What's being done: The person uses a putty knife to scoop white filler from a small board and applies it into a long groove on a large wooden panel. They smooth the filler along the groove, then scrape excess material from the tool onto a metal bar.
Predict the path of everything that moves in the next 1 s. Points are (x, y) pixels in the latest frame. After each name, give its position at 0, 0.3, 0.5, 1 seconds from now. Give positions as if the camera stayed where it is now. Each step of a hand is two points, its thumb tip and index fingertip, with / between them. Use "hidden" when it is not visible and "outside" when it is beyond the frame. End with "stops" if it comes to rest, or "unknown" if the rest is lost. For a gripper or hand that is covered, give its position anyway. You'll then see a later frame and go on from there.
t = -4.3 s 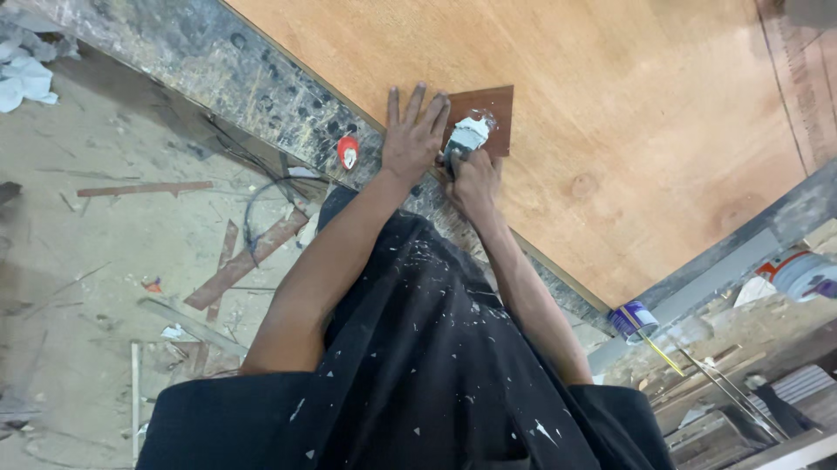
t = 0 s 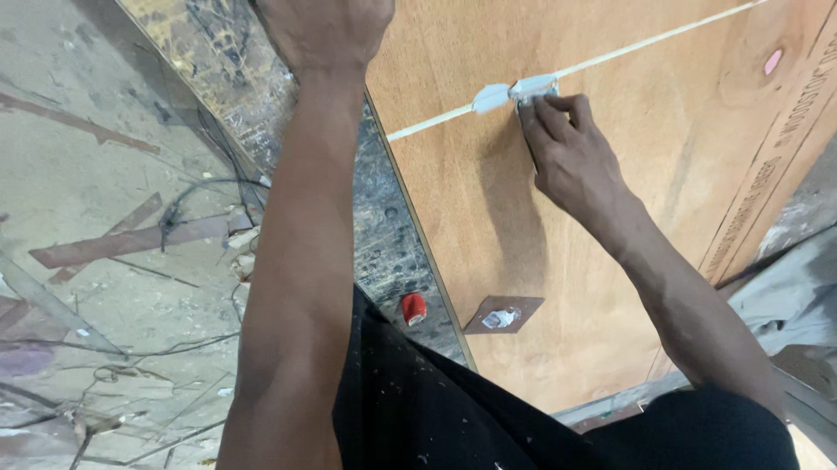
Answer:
metal putty knife: (538, 99) (541, 86) (501, 107) (572, 73)
right hand: (550, 150)/(530, 110) (559, 119)/(525, 79) (512, 138)/(502, 94) (573, 111)/(565, 63)

